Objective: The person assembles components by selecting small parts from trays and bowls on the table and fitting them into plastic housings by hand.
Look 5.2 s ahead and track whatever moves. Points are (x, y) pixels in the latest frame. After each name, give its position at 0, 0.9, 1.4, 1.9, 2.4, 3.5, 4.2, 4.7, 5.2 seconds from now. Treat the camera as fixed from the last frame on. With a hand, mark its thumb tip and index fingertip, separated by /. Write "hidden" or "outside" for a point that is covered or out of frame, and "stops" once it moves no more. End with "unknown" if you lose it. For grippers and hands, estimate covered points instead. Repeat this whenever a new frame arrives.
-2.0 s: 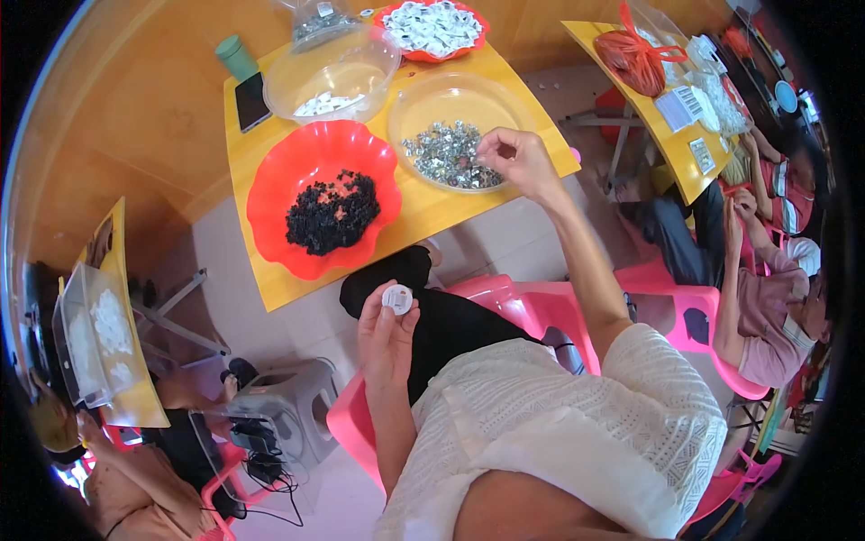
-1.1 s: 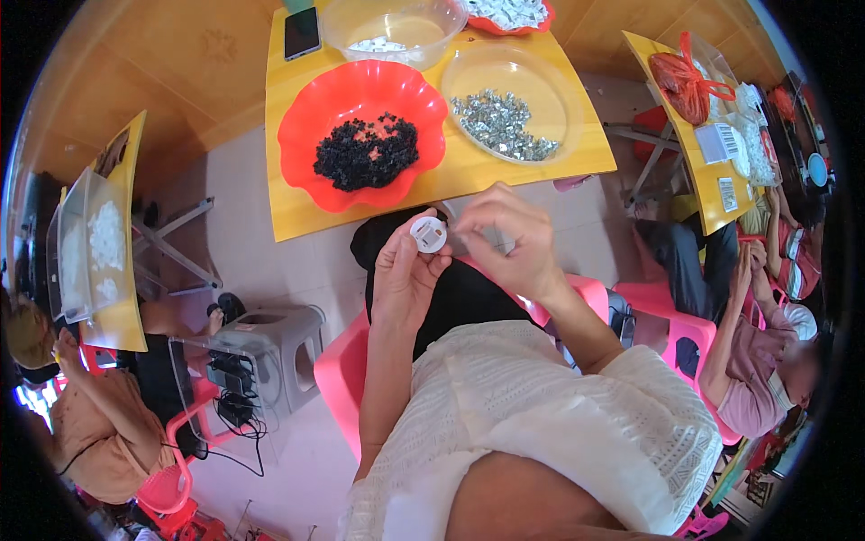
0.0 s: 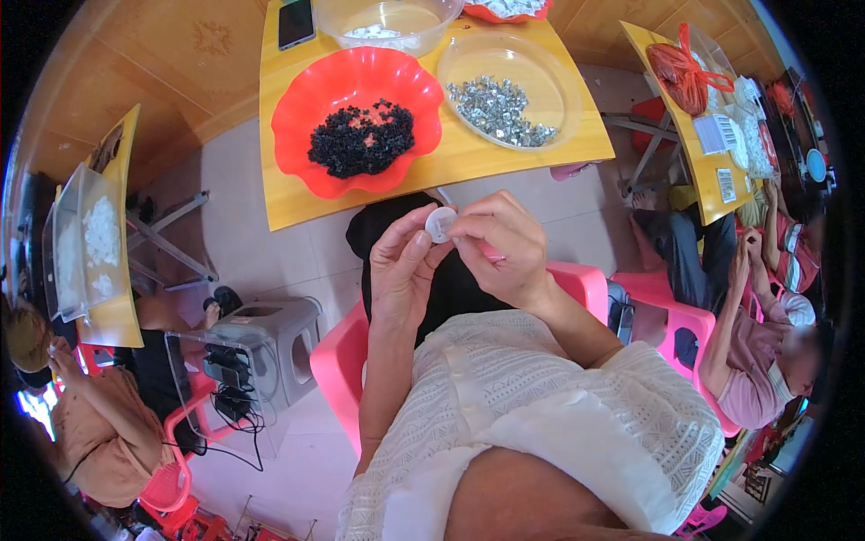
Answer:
left hand: (423, 234)/(429, 206) (429, 240)/(431, 213) (429, 241)/(430, 214) (427, 237)/(426, 213) (440, 242)/(433, 215) (428, 238)/(429, 214) stops

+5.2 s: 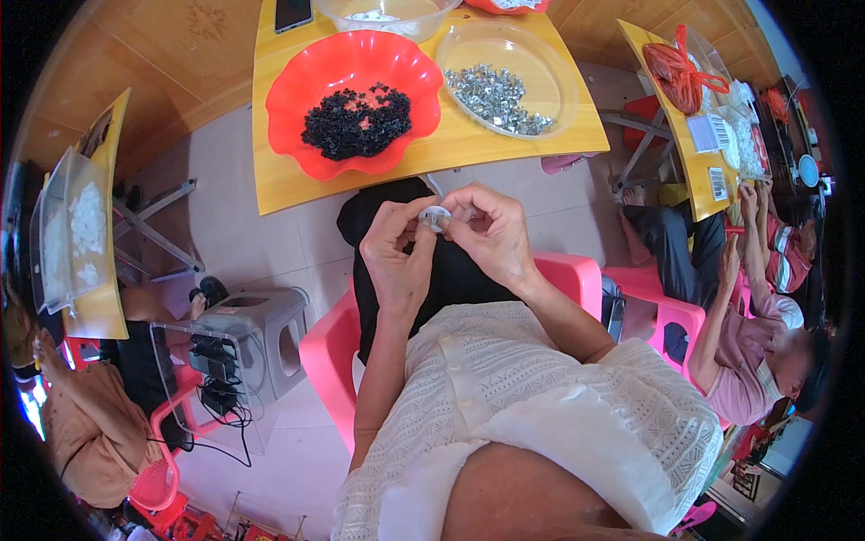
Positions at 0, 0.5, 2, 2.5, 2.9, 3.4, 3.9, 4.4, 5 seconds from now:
round white plastic housing: (434, 218) (428, 218) (385, 246) (393, 249) (386, 247) (377, 230) (390, 214) stops
small black plastic insert: hidden hidden hidden hidden (363, 87) (365, 114) (400, 207) stops
left hand: (427, 220)/(432, 199) (423, 219)/(425, 204) (382, 241)/(376, 233) (390, 244)/(386, 236) (386, 244)/(379, 235) (380, 233)/(366, 210) (390, 220)/(377, 198) (397, 223)/(380, 198) (402, 226)/(389, 202)
right hand: (445, 218)/(442, 208) (437, 219)/(436, 211) (378, 84)/(377, 83) (373, 97)/(367, 90) (377, 86)/(371, 84) (374, 116)/(372, 111) (408, 211)/(408, 203) (412, 206)/(412, 196) (414, 208)/(417, 199)

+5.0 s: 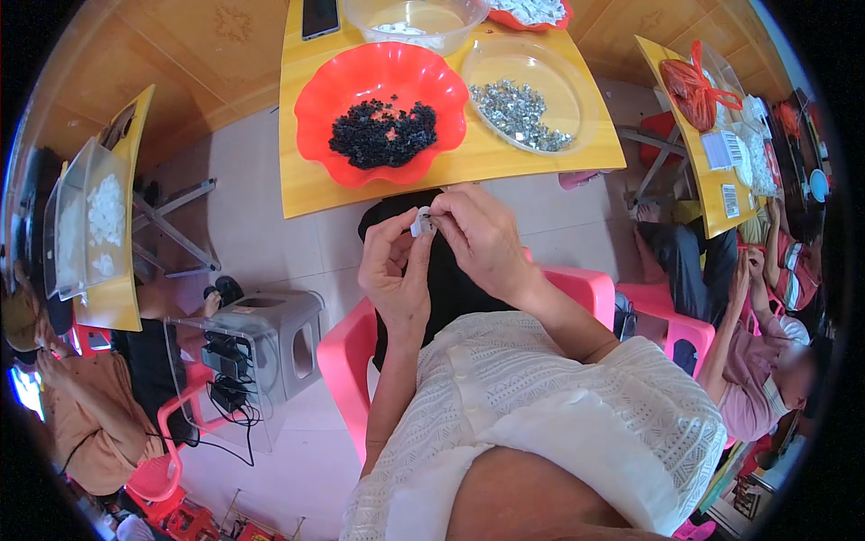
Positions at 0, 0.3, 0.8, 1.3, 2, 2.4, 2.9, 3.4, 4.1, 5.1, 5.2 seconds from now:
round white plastic housing: (422, 222) (423, 223) (423, 227) (424, 229) (422, 233) (422, 234) (429, 229) (427, 231) (444, 229) (451, 232) (453, 232)
small black plastic insert: (427, 215) (427, 217) (425, 220) (427, 220) (424, 226) (425, 228) (432, 224) (435, 226) (438, 230) (444, 234) (447, 235)
left hand: (427, 236)/(415, 213) (427, 237)/(416, 215) (425, 237)/(413, 218) (420, 236)/(411, 217) (424, 240)/(416, 221) (428, 241)/(420, 222) (431, 238)/(422, 221) (433, 238)/(426, 221) (432, 235)/(428, 224) (435, 239)/(434, 228) (437, 241)/(437, 231)
right hand: (439, 219)/(442, 211) (439, 217)/(446, 210) (438, 221)/(442, 213) (438, 221)/(439, 213) (435, 226)/(439, 218) (439, 228)/(439, 220) (445, 226)/(447, 217) (443, 226)/(441, 218) (449, 231)/(448, 220) (451, 236)/(456, 225) (452, 237)/(457, 225)

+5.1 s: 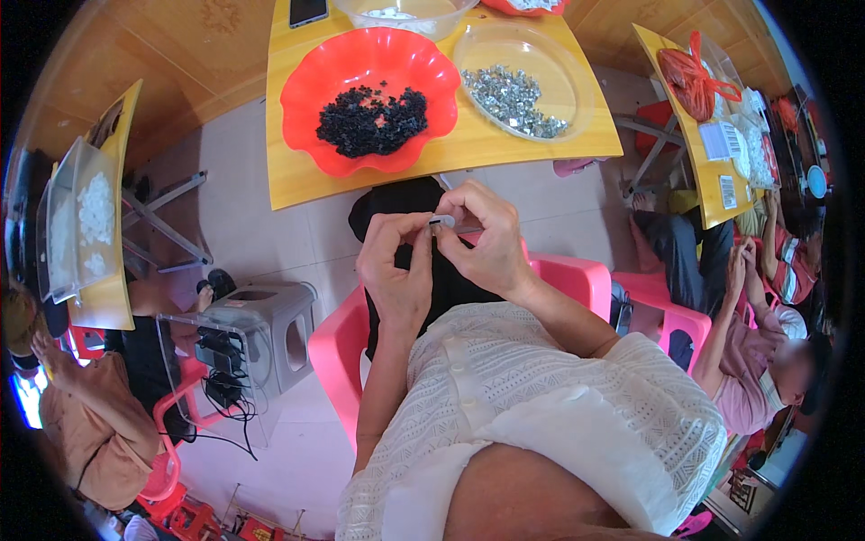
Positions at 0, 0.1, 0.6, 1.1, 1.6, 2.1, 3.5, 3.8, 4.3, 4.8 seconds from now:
round white plastic housing: (442, 222) (444, 222) (444, 229) (434, 236) (434, 246) (436, 250) stops
left hand: (426, 229)/(424, 217) (428, 231)/(427, 220) (432, 242)/(434, 233) (423, 248)/(420, 248) (427, 259)/(424, 264) (429, 263)/(428, 272) (432, 267)/(428, 272) (426, 267)/(416, 272) (429, 262)/(424, 267) (430, 269)/(426, 277)
right hand: (442, 226)/(447, 214) (444, 227)/(448, 214) (452, 231)/(454, 223) (443, 249)/(452, 231) (442, 261)/(454, 248) (449, 259)/(455, 252) (444, 269)/(454, 257) (440, 268)/(450, 252) (451, 256)/(455, 250) (444, 264)/(452, 244)

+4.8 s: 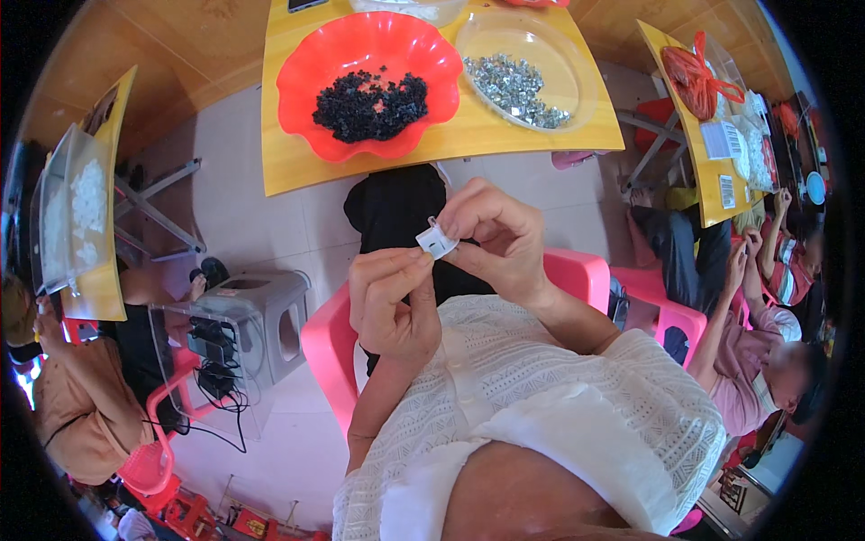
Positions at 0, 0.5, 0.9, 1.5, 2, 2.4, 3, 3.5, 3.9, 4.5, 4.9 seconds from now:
round white plastic housing: (437, 241) (426, 229) (426, 221) (519, 90) outside hidden hidden hidden hidden hidden hidden
round white plastic housing: hidden hidden hidden hidden hidden hidden hidden (396, 4) outside (436, 50) (423, 194)
left hand: (429, 257)/(426, 265) (423, 247)/(416, 247) (423, 232)/(414, 228) (409, 208)/(369, 187) (413, 204)/(369, 188) (413, 202)/(370, 185) (414, 202)/(371, 186) (414, 199)/(371, 184) (412, 196)/(370, 182) (404, 209)/(373, 195) (408, 196)/(424, 179)
right hand: (443, 252)/(453, 231) (443, 235)/(446, 226) (439, 232)/(438, 220) (530, 96)/(531, 86) outside outside outside (406, 6)/(401, 2) outside (455, 42)/(450, 28) (449, 212)/(437, 191)

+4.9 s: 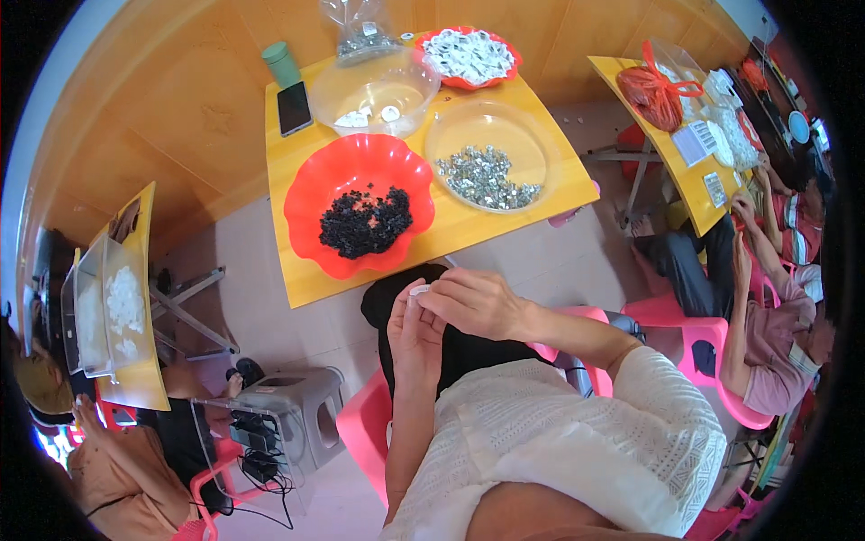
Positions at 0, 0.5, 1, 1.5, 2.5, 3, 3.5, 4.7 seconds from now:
round white plastic housing: (418, 293) (420, 295) (441, 331) stops
deep clear plastic bowl: (374, 95) (374, 95) (374, 95) (367, 93) (520, 62) (518, 61) (470, 43) (403, 65)
small pile of white plastic housings: (362, 118) (362, 118) (362, 118) (356, 117) (524, 84) (490, 136) (490, 136) hidden
left hand: (407, 297)/(419, 279) (394, 298)/(420, 270) (424, 330)/(445, 316) (415, 331)/(434, 316) unknown
right hand: (440, 305)/(426, 292) (469, 281)/(471, 273) (453, 111)/(459, 112) (411, 97)/(413, 103) (577, 99)/(588, 77) (579, 102)/(592, 73) (525, 76)/(528, 68) (509, 142)/(468, 149)

